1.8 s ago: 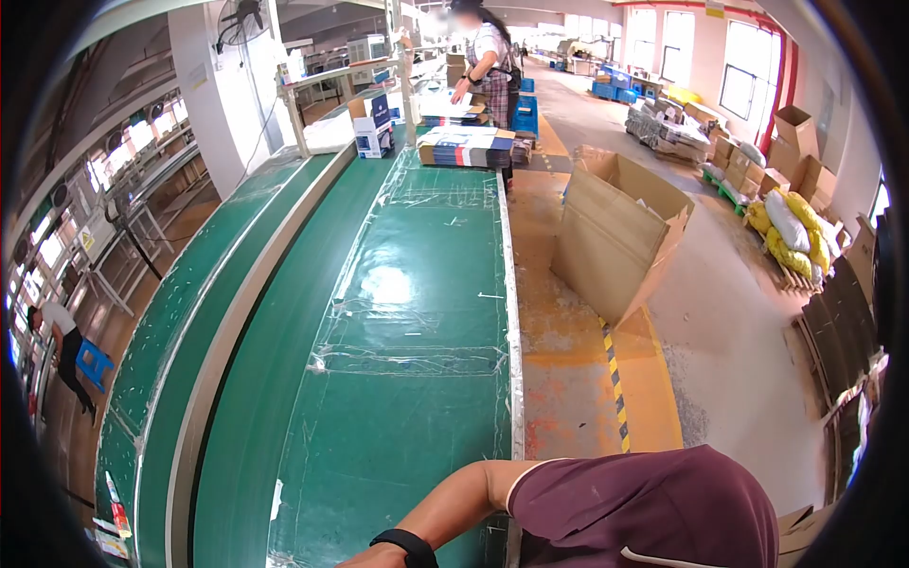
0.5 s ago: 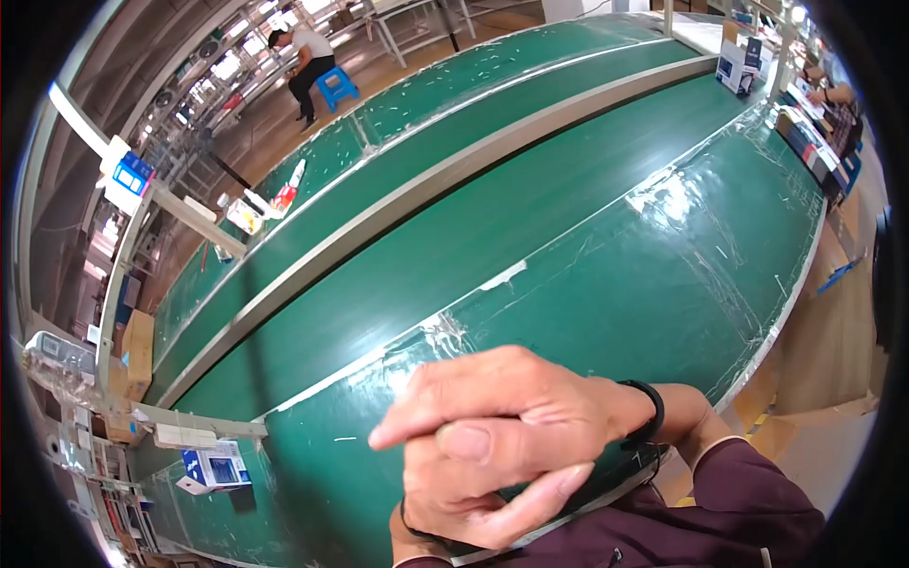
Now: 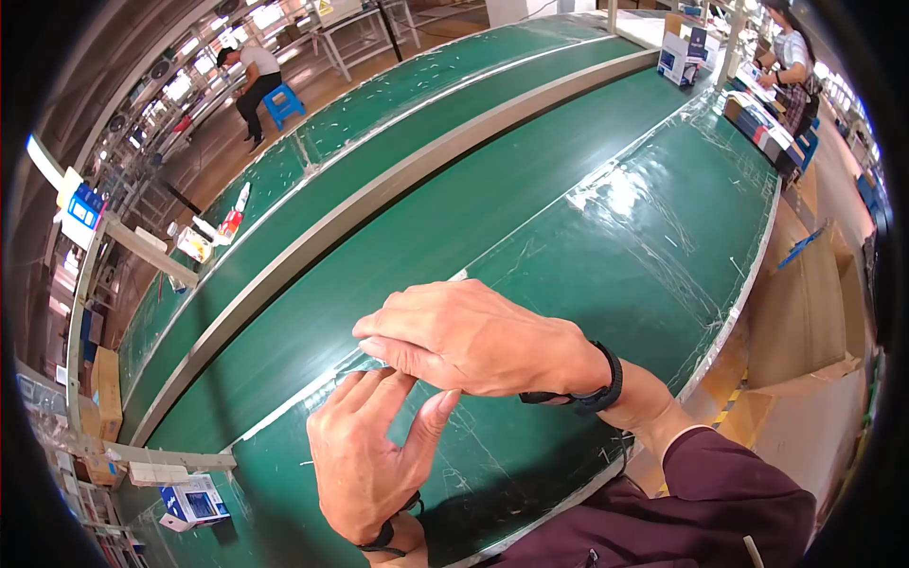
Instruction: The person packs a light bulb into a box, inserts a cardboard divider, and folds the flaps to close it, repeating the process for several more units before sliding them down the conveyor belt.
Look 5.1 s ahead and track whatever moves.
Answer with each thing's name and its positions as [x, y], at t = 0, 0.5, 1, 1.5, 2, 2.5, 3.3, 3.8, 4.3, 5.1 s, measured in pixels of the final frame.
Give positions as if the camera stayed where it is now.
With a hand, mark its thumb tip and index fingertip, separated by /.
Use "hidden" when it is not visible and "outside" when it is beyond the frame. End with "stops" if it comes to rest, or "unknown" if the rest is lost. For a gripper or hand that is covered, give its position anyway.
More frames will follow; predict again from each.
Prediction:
left hand: [461, 395]/[420, 375] [457, 400]/[420, 384] [444, 381]/[420, 381] [437, 374]/[418, 380] [421, 365]/[408, 390] [410, 367]/[405, 396] [439, 380]/[409, 321] [418, 371]/[409, 320] [424, 364]/[411, 317] [425, 361]/[411, 318]
right hand: [379, 348]/[384, 339] [378, 361]/[384, 350] [383, 356]/[379, 325] [383, 357]/[385, 334] [373, 359]/[377, 341] [371, 367]/[377, 343] [390, 394]/[400, 380] [402, 399]/[403, 386] [401, 391]/[386, 381] [396, 395]/[388, 384]

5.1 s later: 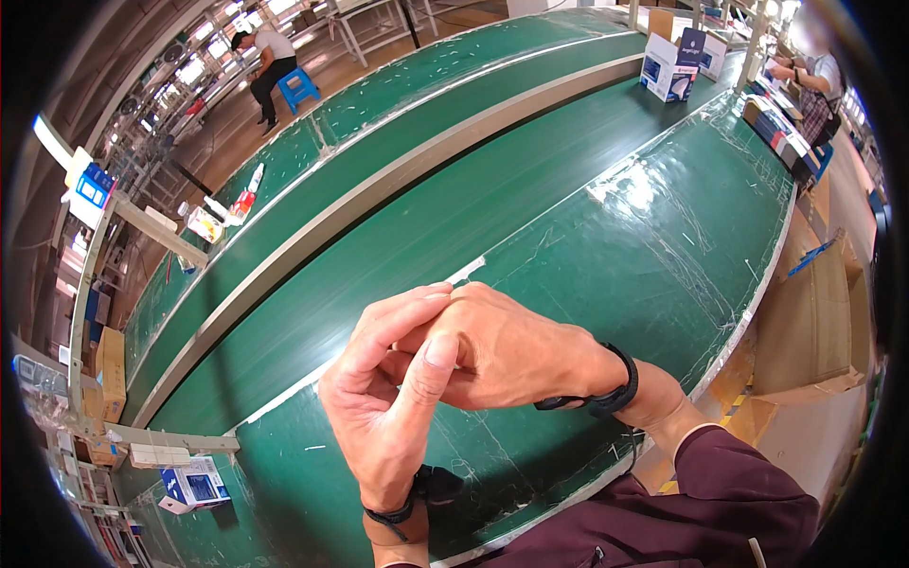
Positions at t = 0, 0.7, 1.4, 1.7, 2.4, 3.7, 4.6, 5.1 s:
blue and white light bulb box: [669, 67] [669, 67] [669, 67] [669, 67] [669, 67] [669, 67] [617, 80] hidden
left hand: [451, 345]/[439, 300] [439, 341]/[439, 300] [439, 339]/[441, 298] [438, 336]/[441, 299] [441, 335]/[439, 297] [385, 349]/[404, 334] [381, 337]/[386, 310] [443, 402]/[364, 312]
right hand: [416, 381]/[408, 370] [415, 380]/[421, 366] [413, 378]/[420, 366] [411, 375]/[420, 363] [414, 376]/[419, 363] [553, 192]/[545, 174] [617, 51]/[612, 52] [583, 277]/[579, 270]

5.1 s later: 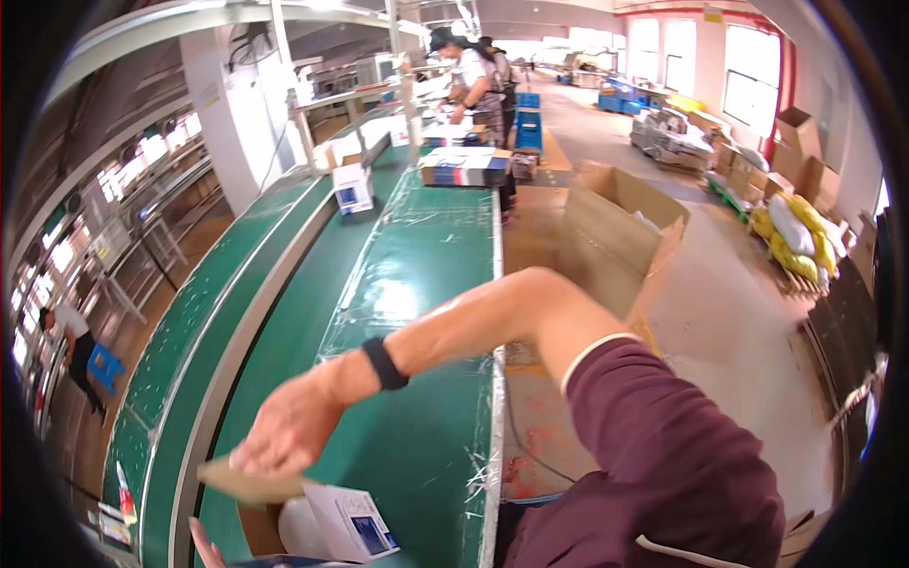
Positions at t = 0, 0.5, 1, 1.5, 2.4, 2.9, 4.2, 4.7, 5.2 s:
blue and white light bulb box: [315, 525] [272, 565] outside hidden outside hidden [252, 543] [270, 552] [282, 550]

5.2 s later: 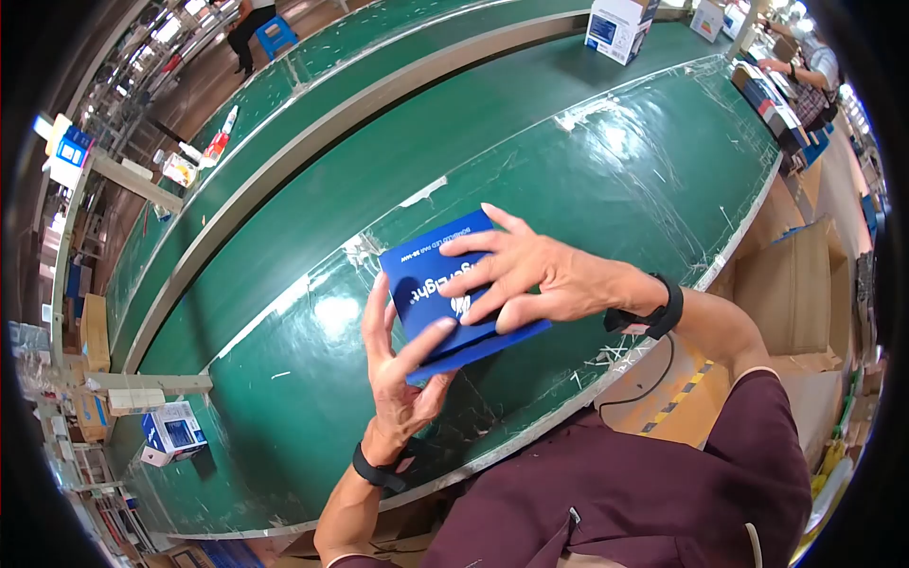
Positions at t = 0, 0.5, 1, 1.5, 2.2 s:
left hand: [459, 356]/[435, 313] [456, 351]/[423, 283] [440, 289]/[388, 249] [437, 287]/[392, 242] [404, 283]/[381, 251]
right hand: [504, 327]/[476, 327] [508, 362]/[474, 316] [485, 263]/[484, 204] [485, 272]/[483, 208] [485, 289]/[482, 223]

